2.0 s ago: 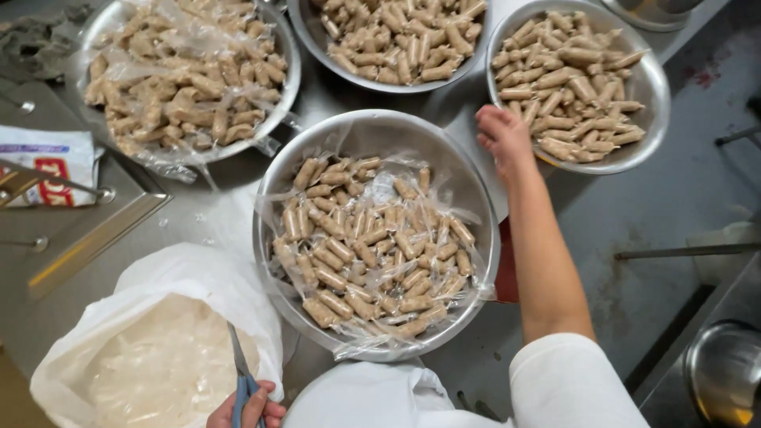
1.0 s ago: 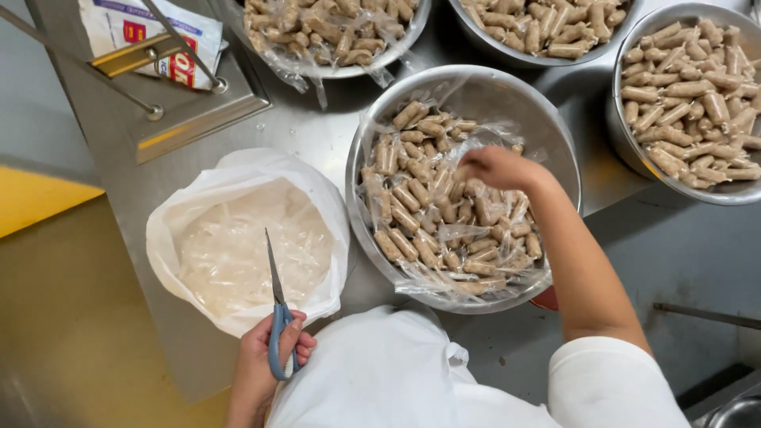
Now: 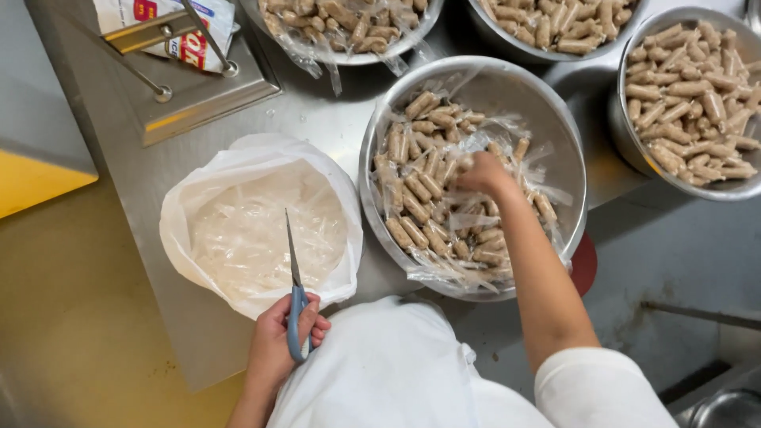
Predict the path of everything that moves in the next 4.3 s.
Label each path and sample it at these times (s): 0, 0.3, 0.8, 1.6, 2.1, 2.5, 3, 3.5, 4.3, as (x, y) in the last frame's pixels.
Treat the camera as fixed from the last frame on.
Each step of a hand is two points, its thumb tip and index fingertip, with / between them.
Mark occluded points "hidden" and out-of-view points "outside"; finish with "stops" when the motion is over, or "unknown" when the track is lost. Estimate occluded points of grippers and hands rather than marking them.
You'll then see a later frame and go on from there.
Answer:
blue-handled scissors: (297, 287) (300, 287) (317, 298) (281, 311) (282, 310) (276, 312) (279, 312) (281, 311) (290, 309)
bunch of small wrapped sausages: hidden hidden hidden (306, 217) (301, 232) (304, 232) (305, 229) (307, 242) (304, 172)
left hand: (315, 303)/(321, 305) (318, 303)/(323, 308) (326, 328)/(330, 307) (293, 350)/(282, 352) (289, 348)/(287, 348) (287, 347)/(288, 349) (286, 354)/(285, 353) (289, 353)/(291, 345) (304, 340)/(317, 340)
right hand: (459, 184)/(472, 161) (418, 194)/(433, 170) (414, 197)/(432, 149) (307, 248)/(305, 216) (305, 260)/(303, 232) (310, 256)/(305, 230) (306, 259)/(298, 227) (317, 261)/(308, 238) (294, 164)/(285, 152)

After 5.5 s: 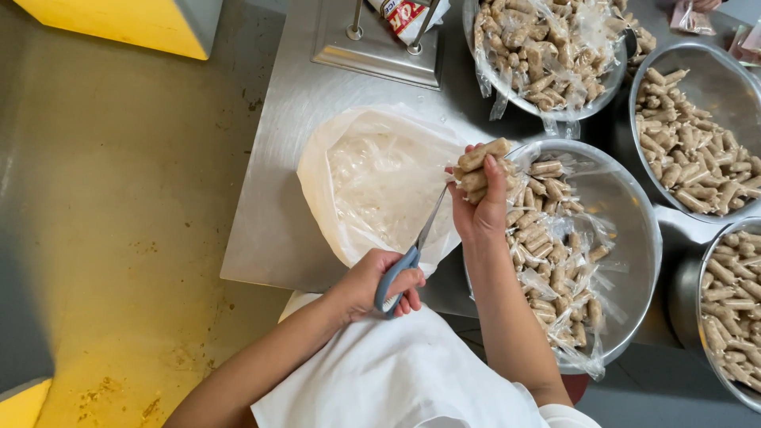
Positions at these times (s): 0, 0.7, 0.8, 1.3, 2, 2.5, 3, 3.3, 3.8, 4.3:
blue-handled scissors: (416, 250) (406, 250) (403, 247) (395, 248) (419, 244) (449, 244) (443, 242) (441, 244) (436, 243) (434, 243)
bunch of small wrapped sausages: (483, 171) (463, 182) (459, 182) (454, 181) (742, 289) hidden hidden hidden hidden hidden
bunch of small wrapped sausages: hidden hidden hidden hidden hidden hidden (664, 244) (575, 272) (566, 263) (608, 232)
left hand: (424, 273)/(423, 283) (412, 277)/(414, 281) (410, 273)/(413, 277) (403, 272)/(405, 278) (426, 260)/(424, 271) (457, 262)/(454, 272) (451, 263)/(447, 271) (450, 265)/(446, 272) stops
right hand: (489, 158)/(481, 146) (466, 168)/(461, 163) (461, 171)/(461, 164) (444, 173)/(462, 166) outside/(759, 291) (569, 246)/(578, 259) (658, 250)/(662, 237) (567, 284)/(577, 278) (558, 274)/(559, 268) (594, 236)/(603, 231)

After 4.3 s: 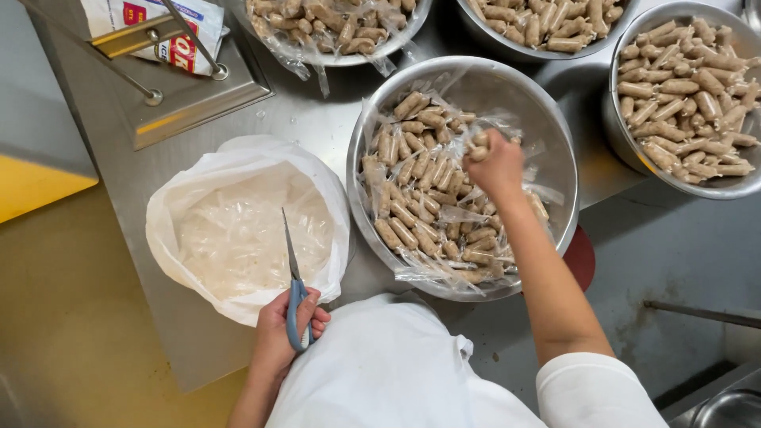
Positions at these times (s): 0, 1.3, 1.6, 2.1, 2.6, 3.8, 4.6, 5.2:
blue-handled scissors: (296, 281) (281, 290) (295, 249) (243, 203) (237, 213) (265, 299) (266, 305) (271, 303)
bunch of small wrapped sausages: (479, 146) (428, 154) (370, 194) (327, 238) (306, 246) (307, 221) (290, 225) (293, 225)
left hand: (316, 292)/(322, 299) (299, 306)/(302, 308) (311, 274)/(281, 238) (277, 224)/(257, 197) (274, 243)/(250, 213) (267, 337)/(265, 329) (277, 338)/(279, 338) (278, 341)/(280, 334)
right hand: (469, 158)/(475, 148) (414, 161)/(425, 153) (362, 196)/(351, 184) (329, 270)/(311, 239) (308, 253)/(298, 242) (319, 248)/(306, 214) (310, 240)/(299, 218) (313, 229)/(301, 217)

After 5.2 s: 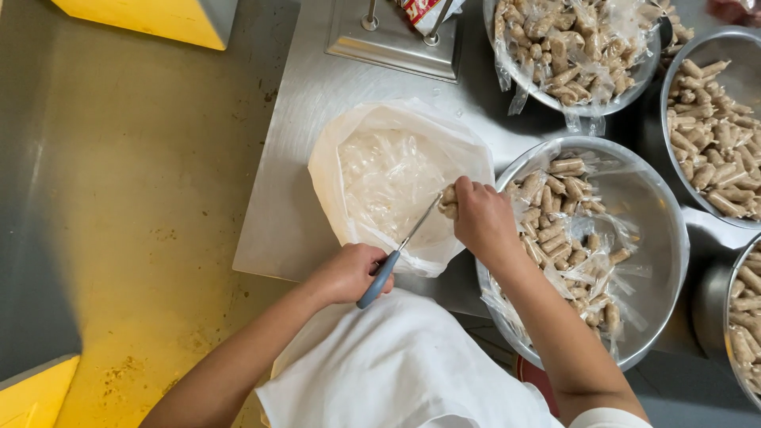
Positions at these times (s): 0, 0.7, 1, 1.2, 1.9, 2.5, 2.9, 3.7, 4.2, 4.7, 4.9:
blue-handled scissors: (398, 251) (398, 248) (384, 236) (439, 266) (439, 252) (432, 252) (429, 250) (424, 243) (453, 237) (426, 243) (418, 239)
bunch of small wrapped sausages: (449, 201) (446, 207) (478, 189) (519, 150) (496, 164) (494, 174) (491, 178) (721, 293) hidden hidden hidden
left hand: (389, 285)/(386, 280) (395, 281)/(395, 279) (389, 266)/(390, 267) (442, 303)/(444, 308) (447, 275)/(448, 285) (442, 277)/(442, 286) (438, 276)/(438, 286) (431, 262)/(430, 271) (462, 256)/(461, 265) (439, 263)/(435, 272) (431, 261)/(430, 267)
right hand: (464, 214)/(462, 199) (456, 203)/(450, 191) (465, 198)/(471, 174) (514, 148)/(508, 138) (488, 158)/(483, 148) (478, 167)/(488, 161) (475, 170)/(485, 159) (704, 275)/(715, 290) (605, 250)/(589, 234) (571, 253)/(558, 242) (649, 247)/(654, 222)

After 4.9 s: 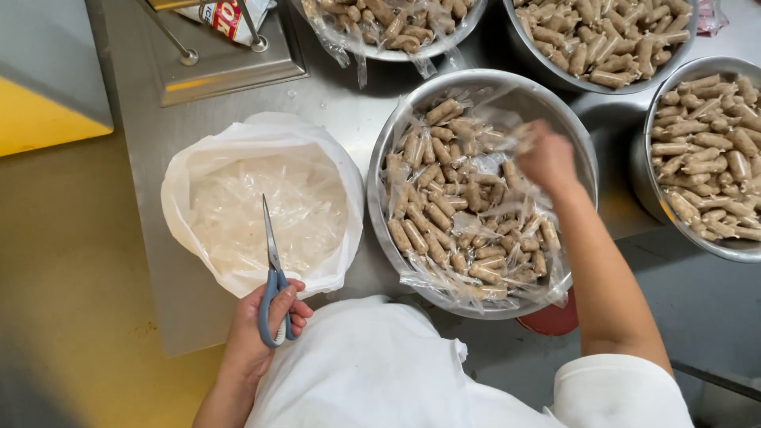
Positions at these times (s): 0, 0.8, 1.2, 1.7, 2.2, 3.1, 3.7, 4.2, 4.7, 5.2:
blue-handled scissors: (275, 270) (282, 266) (272, 271) (322, 284) (284, 297) (277, 291) (278, 287) (268, 293) (244, 293) (293, 296)
bunch of small wrapped sausages: (520, 139) (428, 178) (423, 176) (381, 193) (346, 215) (317, 212) (311, 215) (317, 222) (292, 176) (321, 164)
left hand: (295, 286)/(303, 289) (304, 283)/(308, 288) (293, 288)/(297, 287) (326, 321)/(315, 316) (287, 339)/(276, 335) (281, 329)/(282, 330) (281, 332)/(283, 325) (276, 325)/(277, 330) (258, 328)/(268, 320) (305, 333)/(314, 333)
right hand: (530, 164)/(526, 136) (429, 192)/(419, 168) (432, 191)/(420, 170) (367, 216)/(366, 185) (336, 248)/(331, 208) (323, 244)/(310, 206) (322, 237)/(313, 205) (334, 235)/(320, 213) (279, 203)/(300, 205) (314, 157)/(311, 144)

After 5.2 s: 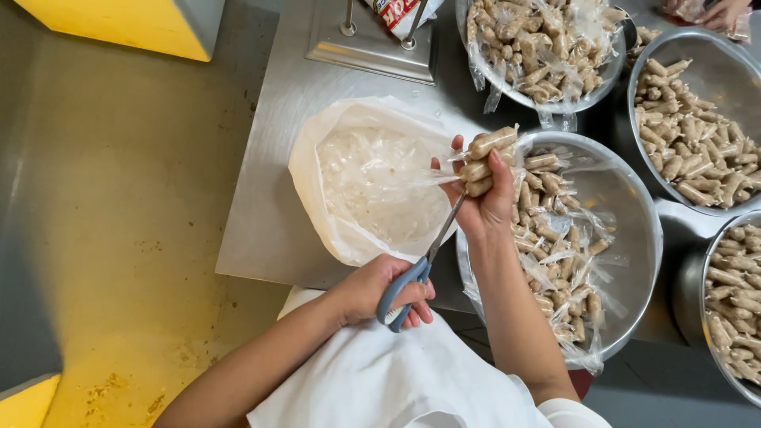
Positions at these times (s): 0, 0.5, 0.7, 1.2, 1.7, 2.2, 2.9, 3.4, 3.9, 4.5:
blue-handled scissors: (428, 258) (424, 259) (422, 259) (418, 266) (414, 259) (411, 250) (407, 250) (399, 245) (395, 252) (378, 234)
bunch of small wrapped sausages: (487, 160) (481, 169) (479, 171) (481, 172) (466, 177) (468, 178) (467, 179) (452, 191) (453, 194) (600, 228)
left hand: (432, 293)/(431, 297) (430, 292)/(430, 298) (427, 290)/(429, 297) (423, 301)/(423, 305) (421, 288)/(420, 296) (416, 277)/(414, 286) (412, 281)/(408, 288) (407, 273)/(404, 283) (402, 277)/(403, 286) (380, 259)/(383, 269)
right hand: (491, 152)/(482, 141) (487, 158)/(478, 149) (485, 160)/(475, 151) (486, 164)/(480, 154) (472, 166)/(462, 159) (473, 166)/(466, 164) (473, 167)/(465, 165) (448, 178)/(453, 183) (439, 182)/(440, 191) (567, 238)/(583, 213)

